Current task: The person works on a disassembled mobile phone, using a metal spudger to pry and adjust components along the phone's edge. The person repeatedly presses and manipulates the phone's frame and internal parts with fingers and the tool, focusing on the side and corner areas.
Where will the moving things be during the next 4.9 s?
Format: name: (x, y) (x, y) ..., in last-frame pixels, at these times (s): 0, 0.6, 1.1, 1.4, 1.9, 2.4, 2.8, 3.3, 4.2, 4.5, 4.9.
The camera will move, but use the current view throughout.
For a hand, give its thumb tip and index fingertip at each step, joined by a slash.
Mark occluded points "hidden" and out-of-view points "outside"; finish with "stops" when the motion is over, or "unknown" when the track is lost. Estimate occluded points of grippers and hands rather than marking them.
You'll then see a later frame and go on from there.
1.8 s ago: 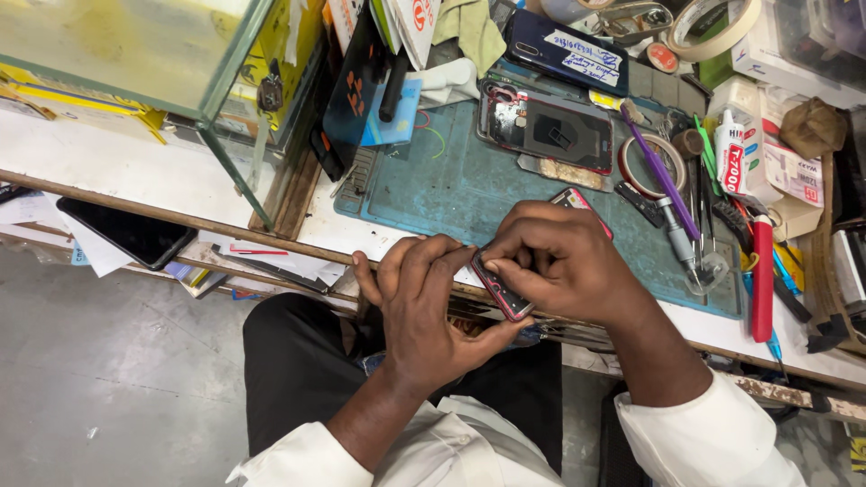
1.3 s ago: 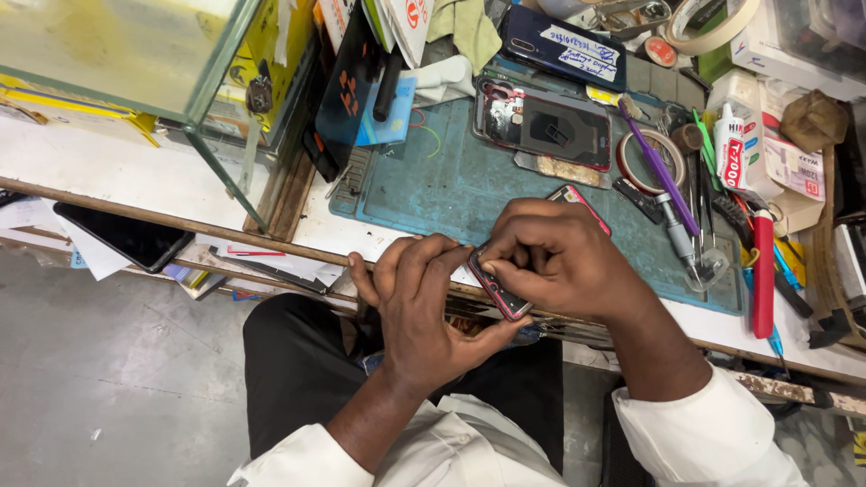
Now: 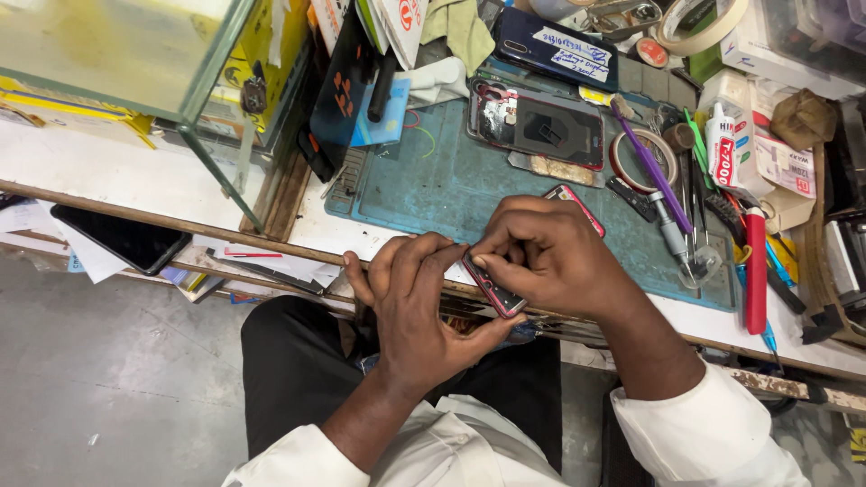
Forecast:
red phone frame: (533, 250) (529, 244) (529, 244) (529, 243) (528, 242) (527, 241) (528, 240) (528, 240) (530, 241) (546, 238) (565, 245)
left hand: (518, 321)/(460, 251) (516, 316)/(455, 246) (516, 316)/(456, 245) (517, 316)/(459, 246) (515, 313)/(457, 242) (515, 311)/(457, 242) (516, 311)/(457, 242) (514, 310)/(456, 242) (519, 312)/(458, 240) (511, 282)/(476, 231) (507, 248)/(495, 254)
right hand: (481, 264)/(485, 253) (477, 259)/(480, 247) (489, 263)/(487, 254) (486, 271)/(484, 260) (490, 264)/(486, 255) (486, 261)/(483, 251) (485, 262)/(482, 253) (491, 265)/(488, 254) (494, 255)/(497, 246) (509, 249)/(504, 234) (522, 260)/(522, 245)

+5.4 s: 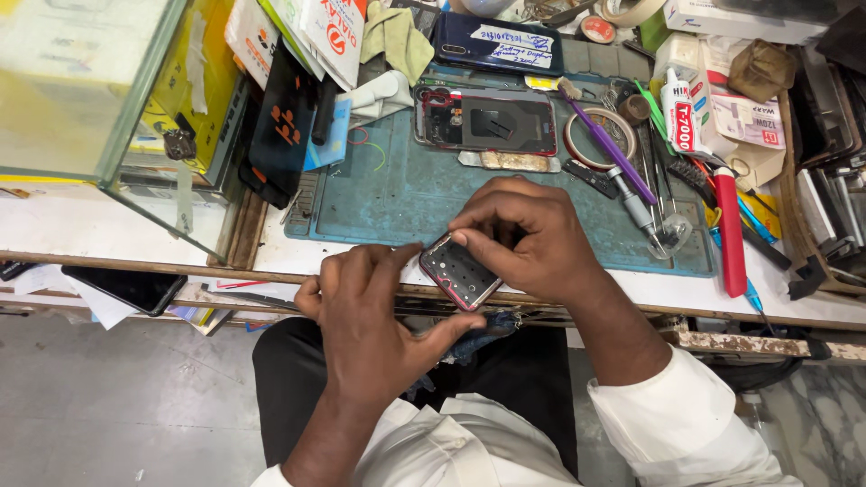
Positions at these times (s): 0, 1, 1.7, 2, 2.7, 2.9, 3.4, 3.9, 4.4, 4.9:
red phone frame: (484, 245) (477, 223) (463, 223) (461, 228) (452, 220) (452, 225) (445, 222) (446, 225) (446, 224) (444, 234)
left hand: (483, 328)/(412, 250) (459, 302)/(404, 238) (444, 299)/(391, 234) (441, 306)/(389, 243) (432, 296)/(382, 233) (431, 301)/(380, 236) (425, 296)/(373, 235) (428, 303)/(376, 239) (429, 302)/(375, 239) (429, 313)/(370, 245)
right hand: (460, 237)/(459, 226) (440, 269)/(434, 252) (421, 260)/(422, 247) (421, 269)/(425, 256) (407, 260)/(413, 245) (409, 263)/(413, 250) (407, 265)/(411, 248) (406, 271)/(412, 255) (412, 270)/(413, 255) (482, 226)/(477, 211)

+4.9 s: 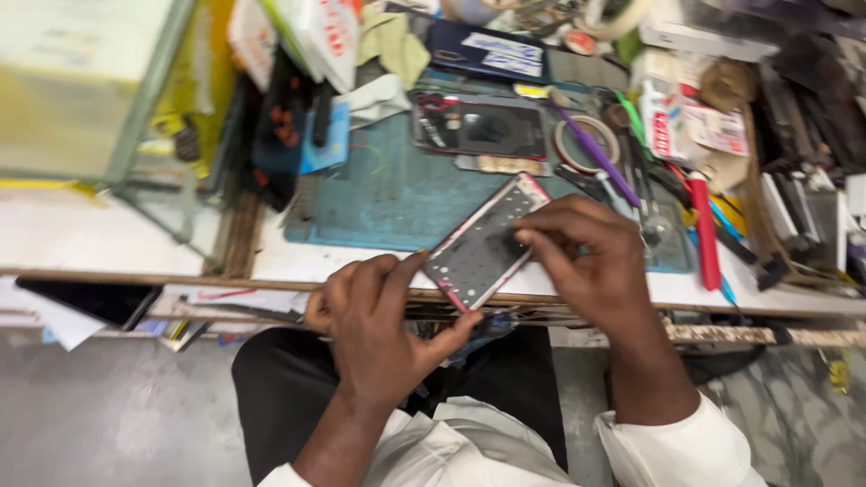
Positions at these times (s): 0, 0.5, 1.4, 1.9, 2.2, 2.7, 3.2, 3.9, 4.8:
red phone frame: (490, 243) (483, 239) (466, 251) (472, 238) (469, 233) (464, 229) (461, 225) (448, 215) (447, 220)
metal tweezers: hidden hidden (697, 160) (730, 218) (544, 242) (475, 286) (466, 282) (443, 287) (444, 294)
left hand: (477, 318)/(419, 255) (467, 315)/(404, 248) (460, 341)/(383, 255) (457, 326)/(394, 249) (451, 317)/(388, 244) (444, 315)/(383, 242) (442, 313)/(381, 238) (431, 303)/(371, 228) (427, 311)/(368, 237)
right hand: (525, 236)/(522, 222) (638, 212)/(635, 190) (693, 153)/(710, 152) (718, 236)/(710, 207) (546, 274)/(532, 253) (473, 300)/(461, 271) (461, 296)/(450, 270) (436, 301)/(424, 270) (432, 303)/(424, 276)

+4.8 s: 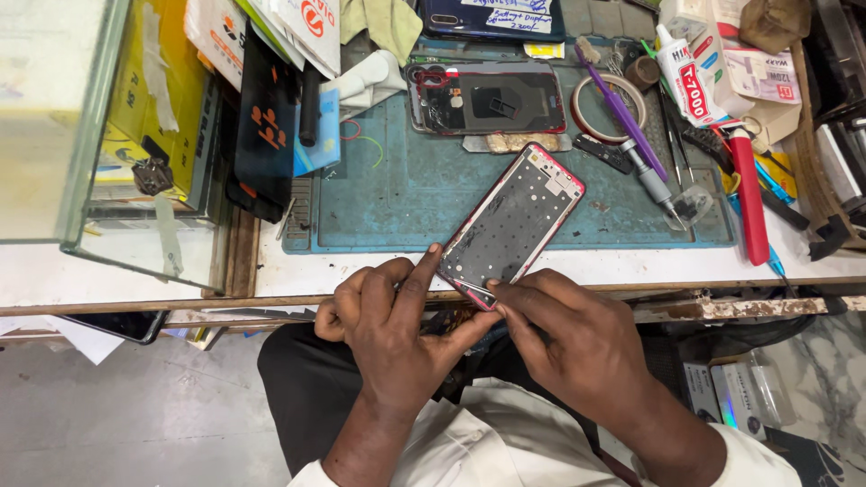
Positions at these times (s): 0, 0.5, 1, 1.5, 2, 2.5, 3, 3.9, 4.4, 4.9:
metal tweezers: (517, 303) (508, 304) (512, 311) (515, 310) (500, 298) (500, 305) (499, 314) (502, 301) (503, 309) (512, 297)
right hand: (504, 312)/(495, 287) (497, 321)/(484, 281) (495, 316)/(487, 289) (499, 319)/(494, 288) (493, 311)/(481, 275) (491, 316)/(477, 287) (486, 315)/(477, 292) (488, 310)/(479, 282) (487, 308)/(482, 288) (496, 302)/(493, 277)

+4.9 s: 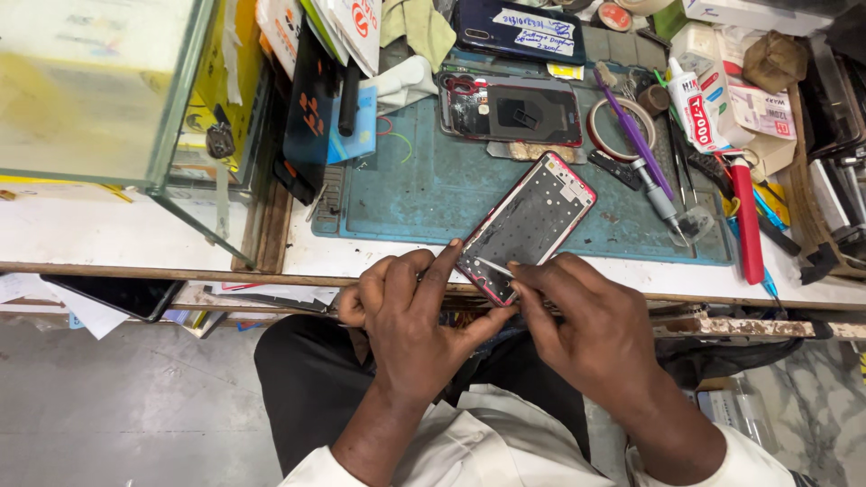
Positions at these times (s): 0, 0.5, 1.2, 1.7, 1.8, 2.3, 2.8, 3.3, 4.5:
metal tweezers: (534, 285) (545, 305) (577, 336) (719, 294) (681, 287) (586, 245) (560, 261) (557, 254) (554, 261)
left hand: (506, 309)/(453, 245) (517, 325)/(461, 247) (480, 347)/(446, 352) (537, 331)/(449, 232) (538, 325)/(452, 233) (532, 311)/(462, 230) (517, 301)/(458, 228) (515, 303)/(453, 238) (514, 300)/(458, 242)
right hand: (518, 290)/(518, 265) (530, 315)/(529, 286) (565, 350)/(567, 325) (680, 265)/(691, 215) (632, 265)/(640, 230) (537, 247)/(533, 219) (512, 262)/(519, 240) (510, 256)/(512, 236) (506, 268)/(510, 248)

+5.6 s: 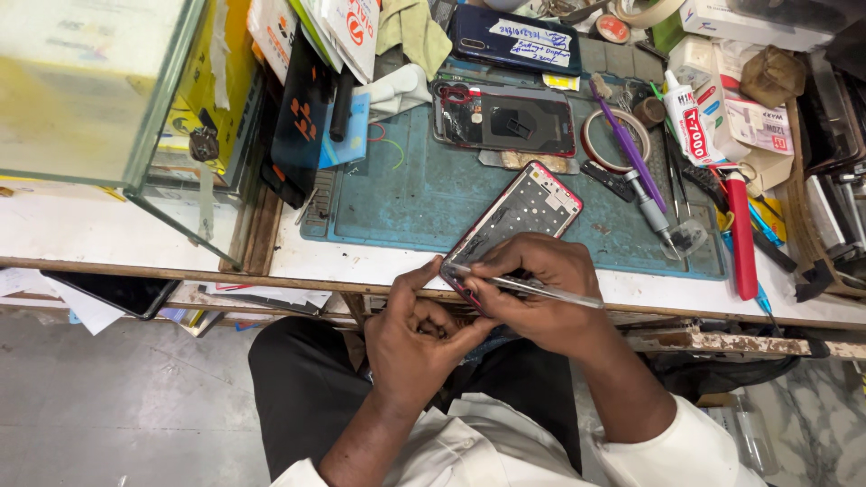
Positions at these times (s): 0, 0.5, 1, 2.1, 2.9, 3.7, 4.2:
right hand: (476, 289)/(483, 271) (477, 287)/(484, 270) (480, 290)/(487, 270) (478, 267)/(491, 257) (472, 273)/(486, 261) (473, 269)/(487, 258) (474, 286)/(487, 272)

